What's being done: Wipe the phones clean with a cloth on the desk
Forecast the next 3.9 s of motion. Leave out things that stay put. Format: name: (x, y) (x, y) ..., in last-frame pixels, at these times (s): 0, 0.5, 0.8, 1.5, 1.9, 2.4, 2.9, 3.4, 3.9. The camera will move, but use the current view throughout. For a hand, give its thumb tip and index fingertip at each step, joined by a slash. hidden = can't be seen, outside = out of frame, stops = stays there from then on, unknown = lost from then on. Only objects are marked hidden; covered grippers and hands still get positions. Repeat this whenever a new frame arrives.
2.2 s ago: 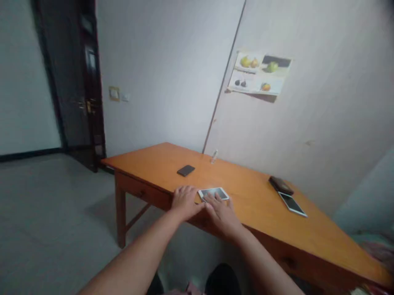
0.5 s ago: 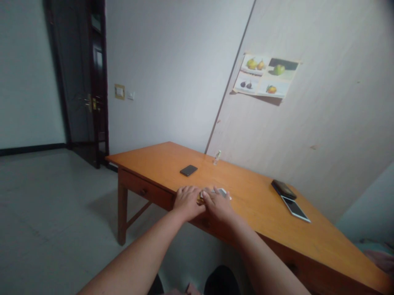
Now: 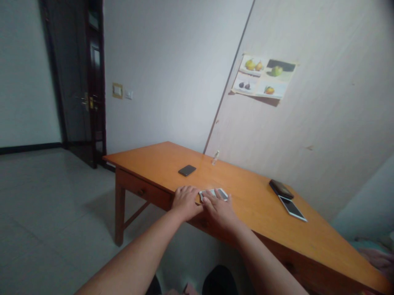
small grey cloth: (204, 196) (209, 198) (214, 199) (218, 200) (213, 198) (216, 195) hidden hidden hidden
right hand: (206, 199)/(202, 193) (211, 204)/(208, 197) (213, 205)/(212, 197) (218, 202)/(216, 197) (213, 203)/(210, 197) (215, 198)/(213, 194) (211, 193)/(208, 192) (213, 189)/(212, 190) (213, 192)/(212, 190)

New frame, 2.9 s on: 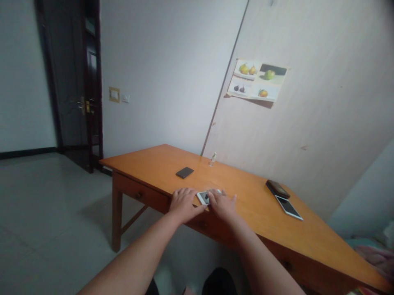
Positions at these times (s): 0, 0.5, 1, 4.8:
white smartphone: (209, 197) (209, 197) (210, 197) (288, 202)
left hand: (205, 206)/(198, 195) (205, 206)/(198, 195) (205, 206)/(198, 195) (214, 195)/(208, 194)
right hand: (208, 195)/(205, 193) (211, 190)/(210, 192) (210, 193)/(210, 191) (298, 204)/(295, 205)

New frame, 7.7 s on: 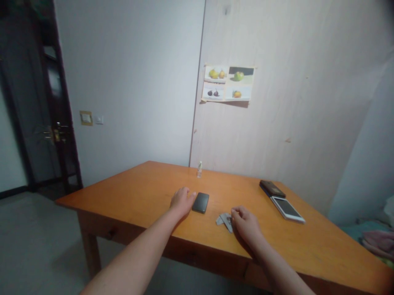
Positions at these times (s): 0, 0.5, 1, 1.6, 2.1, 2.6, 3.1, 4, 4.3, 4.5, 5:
small grey cloth: (225, 220) (222, 216) (210, 196) (205, 195) (203, 198) (199, 206) (198, 203) (200, 196) (199, 202) (201, 196) (198, 198)
left hand: (194, 194)/(190, 195) (191, 189)/(189, 191) (195, 192)/(196, 191) (199, 195)/(201, 194) stops
right hand: (233, 211)/(231, 214) (226, 214)/(224, 216) (214, 197)/(212, 198) (208, 198)/(206, 200) (206, 202)/(203, 203) (203, 208)/(200, 210) (203, 205)/(198, 206) (206, 201)/(201, 199) (205, 204)/(199, 202) (207, 201)/(202, 198) (203, 201)/(199, 198)

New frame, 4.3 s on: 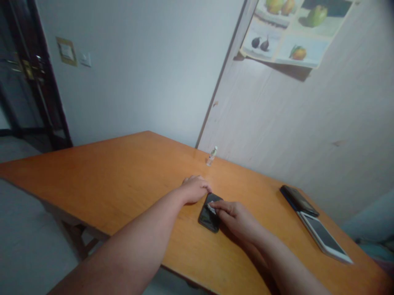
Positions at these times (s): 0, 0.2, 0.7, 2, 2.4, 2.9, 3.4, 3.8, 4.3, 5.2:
small grey cloth: (212, 207) (215, 197) (209, 199) (212, 211) (217, 205) (220, 202) (214, 209) (216, 204) (212, 203) (226, 195)
left hand: (206, 189)/(211, 193) (206, 189)/(211, 193) (206, 189)/(210, 192) (207, 193)/(211, 193) (207, 193)/(210, 193) (207, 194)/(211, 193) (207, 194)/(210, 193) (208, 193)/(211, 193) (208, 192)/(209, 193) (219, 214)/(215, 200)
right hand: (218, 208)/(208, 202) (220, 203)/(211, 196) (215, 203)/(208, 195) (217, 217)/(209, 207) (220, 214)/(212, 203) (222, 209)/(215, 200) (217, 213)/(210, 205) (217, 207)/(211, 201) (217, 204)/(210, 199) (230, 191)/(227, 195)

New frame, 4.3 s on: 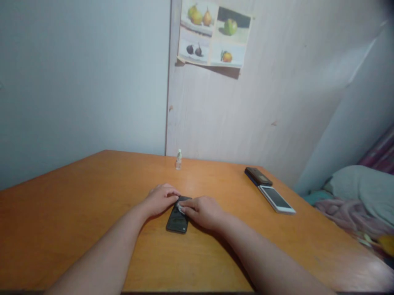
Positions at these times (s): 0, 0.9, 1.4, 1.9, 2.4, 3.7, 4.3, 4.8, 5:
black smartphone: (180, 215) (186, 211) (191, 207) (189, 207) (184, 210) (185, 209) (187, 208) (190, 211) (190, 211)
small grey cloth: (181, 207) (196, 195) (198, 194) (177, 209) (183, 202) (191, 201) (197, 202) (184, 210) (183, 212)
left hand: (178, 198)/(180, 198) (189, 216)/(185, 204) (189, 219)/(186, 196) (179, 222)/(176, 198) (180, 222)/(175, 197) (181, 223)/(176, 197) (180, 224)/(177, 199) (182, 214)/(182, 211) (178, 207)/(176, 213)
right hand: (184, 207)/(180, 204) (198, 191)/(197, 195) (199, 194)/(197, 195) (182, 216)/(177, 215) (184, 208)/(178, 206) (190, 210)/(186, 207) (201, 208)/(197, 210) (190, 209)/(184, 209) (188, 211)/(183, 206)

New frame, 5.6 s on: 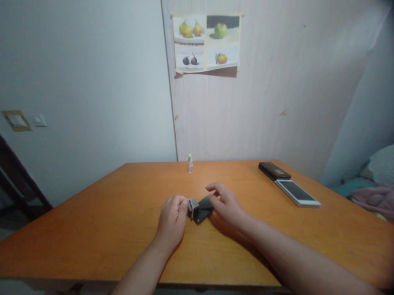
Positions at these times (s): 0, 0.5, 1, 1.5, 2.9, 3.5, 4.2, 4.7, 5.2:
small grey cloth: (192, 207) (200, 212) (196, 208) (209, 205) (206, 200) hidden hidden (212, 207) (211, 209)
left hand: (186, 202)/(188, 209) (197, 209)/(197, 205) (198, 211)/(196, 216) (200, 221)/(194, 206) (199, 225)/(190, 216) stops
right hand: (210, 198)/(206, 192) (201, 208)/(201, 208) (198, 210)/(197, 207) (215, 202)/(212, 204) (203, 210)/(201, 202) (201, 214)/(197, 205) (206, 211)/(204, 203) (214, 215)/(208, 208) (213, 217)/(207, 212)

